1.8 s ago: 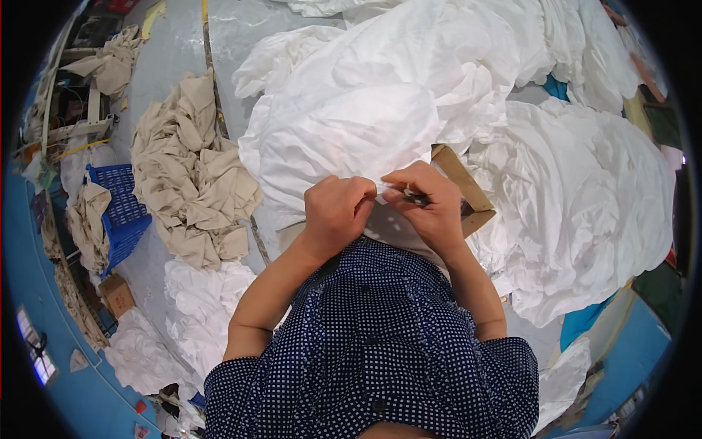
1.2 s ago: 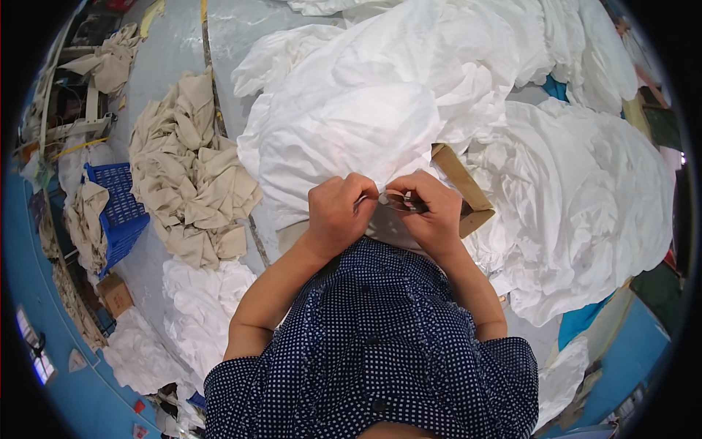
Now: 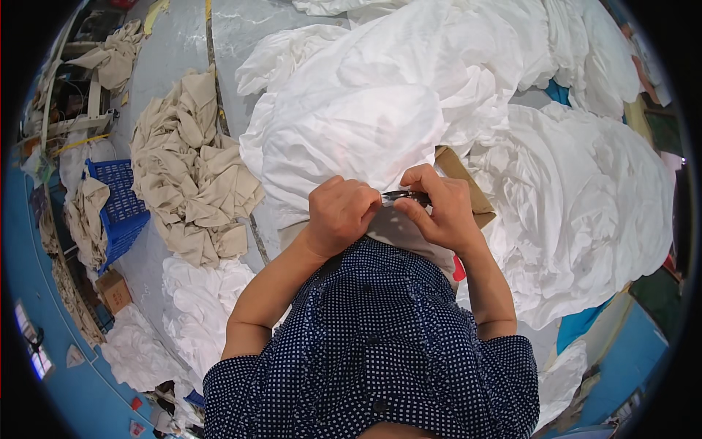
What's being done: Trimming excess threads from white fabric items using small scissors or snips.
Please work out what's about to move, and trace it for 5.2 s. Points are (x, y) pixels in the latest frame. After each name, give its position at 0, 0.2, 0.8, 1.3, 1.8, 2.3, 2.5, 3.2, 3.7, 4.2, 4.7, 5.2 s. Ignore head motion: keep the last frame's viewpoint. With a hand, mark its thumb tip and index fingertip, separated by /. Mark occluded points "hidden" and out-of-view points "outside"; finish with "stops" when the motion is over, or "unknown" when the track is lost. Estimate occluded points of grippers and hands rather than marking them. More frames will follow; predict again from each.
white fabric sheet: (351, 126) (351, 126) (358, 113) (354, 106) (358, 114) (327, 128) (325, 129) (314, 136) (308, 139) (308, 137) (315, 140) (322, 134)
black thread snips: (406, 196) (422, 188) (468, 164) (477, 137) (470, 144) (369, 190) (365, 191) (339, 200) (341, 201) (338, 204) (352, 238) (369, 205)
left hand: (371, 198)/(373, 200) (371, 200)/(371, 200) (331, 183)/(335, 175) (340, 184)/(326, 176) (330, 189)/(353, 207) (322, 198)/(342, 205) (324, 200)/(340, 205) (319, 203)/(338, 216) (318, 204)/(336, 216) (320, 205)/(336, 212) (318, 204)/(334, 213) (307, 232)/(306, 229)
right hand: (398, 201)/(409, 181) (421, 197)/(418, 179) (441, 168)/(433, 153) (457, 143)/(450, 131) (463, 148)/(459, 138) (362, 197)/(363, 183) (364, 196)/(361, 187) (347, 207)/(346, 192) (350, 206)/(344, 193) (350, 206)/(344, 197) (360, 255)/(365, 252) (390, 202)/(367, 188)

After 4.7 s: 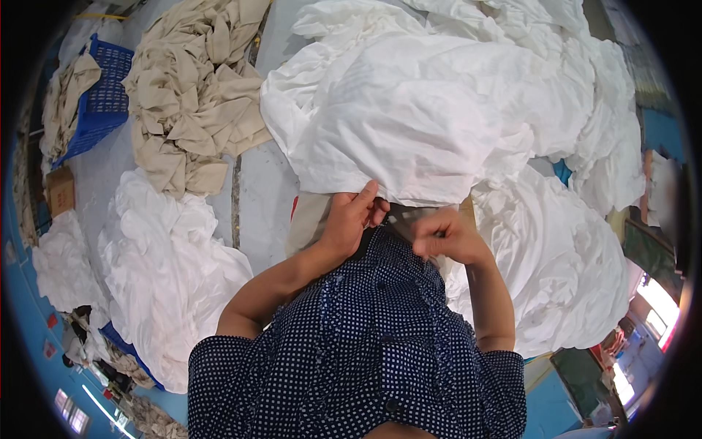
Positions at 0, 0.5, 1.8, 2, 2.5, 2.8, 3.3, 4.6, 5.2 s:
white fabric sheet: (400, 115) (409, 113) (454, 94) (428, 79) (463, 76) (476, 99) (417, 81) (446, 111) (437, 110)
black thread snips: (404, 226) (421, 200) (366, 126) (424, 135) (449, 118) (460, 110) (474, 101) (484, 165) (462, 164)
left hand: (372, 177)/(383, 193) (346, 201)/(346, 197) (314, 156)/(304, 137) (315, 137)/(319, 130) (243, 57)/(249, 52) (301, 70)/(316, 43) (277, 105)/(284, 99) (347, 144)/(339, 145) (335, 146)/(329, 149)
right hand: (407, 246)/(410, 244) (440, 205)/(431, 184) (369, 136)/(364, 106) (414, 137)/(412, 133) unknown

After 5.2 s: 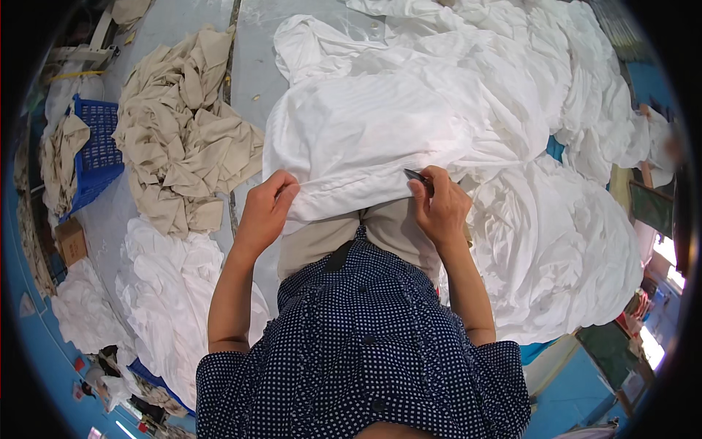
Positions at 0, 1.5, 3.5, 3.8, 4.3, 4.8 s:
white fabric sheet: (384, 132) (325, 156) (312, 151) (307, 153) (298, 159) (312, 152)
black thread snips: (419, 179) (306, 218) (346, 194) (340, 185) (332, 203) (304, 217)
left hand: (294, 187)/(290, 190) (272, 214)/(291, 213) (273, 225)/(273, 221) (251, 222)/(259, 210) (232, 229)/(246, 219) (237, 225)/(252, 219)
right hand: (414, 179)/(425, 174) (303, 222)/(310, 208) (336, 195)/(331, 191) (335, 189)/(334, 184) (314, 204)/(306, 195) (285, 224)/(281, 215)

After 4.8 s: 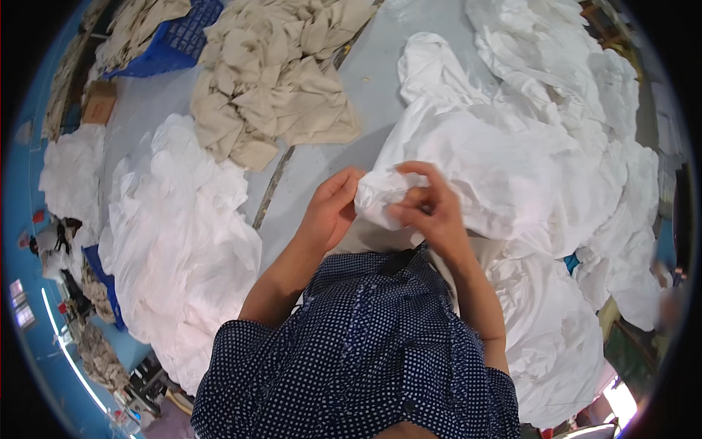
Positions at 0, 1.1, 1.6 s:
white fabric sheet: (466, 159) (584, 173) (527, 125)
left hand: (353, 177)/(372, 180) (484, 14)/(483, 7) (349, 12)/(358, 0)

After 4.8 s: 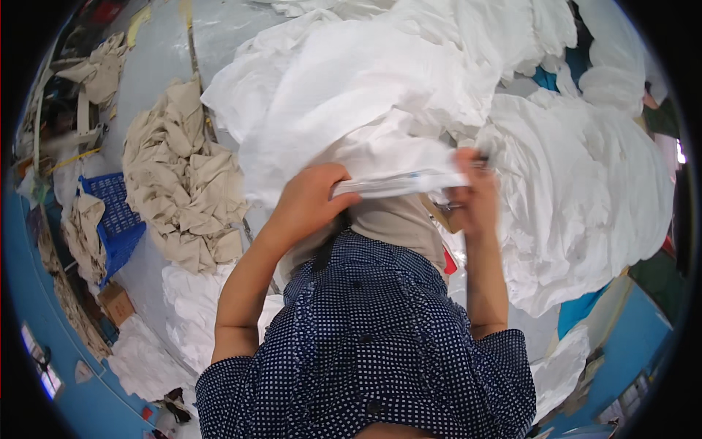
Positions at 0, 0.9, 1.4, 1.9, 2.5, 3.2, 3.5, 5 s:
white fabric sheet: (346, 110) (294, 94) (304, 79) (306, 90) (328, 78) (327, 78) (328, 75) (348, 118)
black thread snips: (478, 161) (372, 139) (484, 70) (421, 112) (452, 174) (416, 160) (377, 135) (599, 156)
left hand: (347, 191)/(342, 184) (242, 170)/(240, 159) (204, 177)/(204, 175) (266, 166)/(268, 151) (346, 138)/(345, 134) (350, 140)/(356, 136) (347, 137)/(353, 134) (275, 86)/(278, 88)
right hand: (468, 156)/(463, 156) (353, 148)/(349, 139) (466, 78)/(462, 89) (394, 112)/(395, 103) (445, 174)/(444, 170) (394, 158)/(397, 157) (369, 139)/(382, 129) (581, 162)/(582, 148)

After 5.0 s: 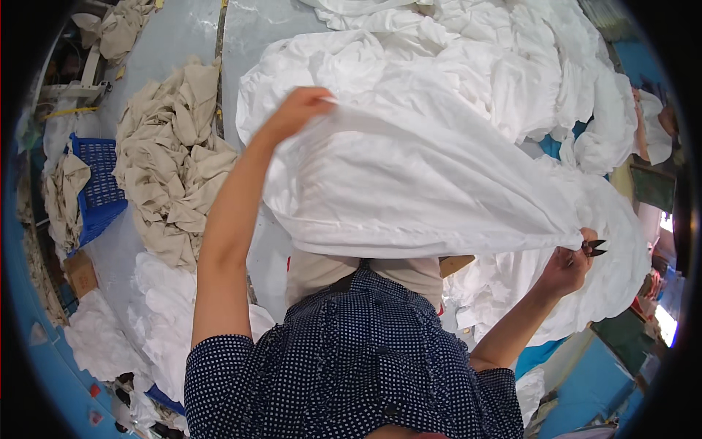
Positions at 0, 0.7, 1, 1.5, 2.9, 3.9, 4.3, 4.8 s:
white fabric sheet: (400, 170) (371, 162) (372, 161) (362, 163) (306, 115) (318, 130) (344, 145) (340, 146)
black thread snips: (591, 248) (519, 178) (517, 177) (534, 184) (493, 208) (445, 182) (430, 175) (441, 165)
left hand: (326, 108)/(326, 111) (258, 184)/(249, 201) (252, 186)/(246, 198) (243, 178)/(238, 181) (329, 163)/(335, 148) (332, 214)/(325, 160) (290, 227)/(286, 212) (276, 234)/(273, 227)
right hand: (576, 250)/(580, 239) (511, 185)/(509, 174) (510, 185)/(508, 175) (526, 191)/(525, 180) (465, 211)/(470, 194) (591, 116)/(591, 78) (415, 177)/(405, 162) (428, 167)/(423, 158)

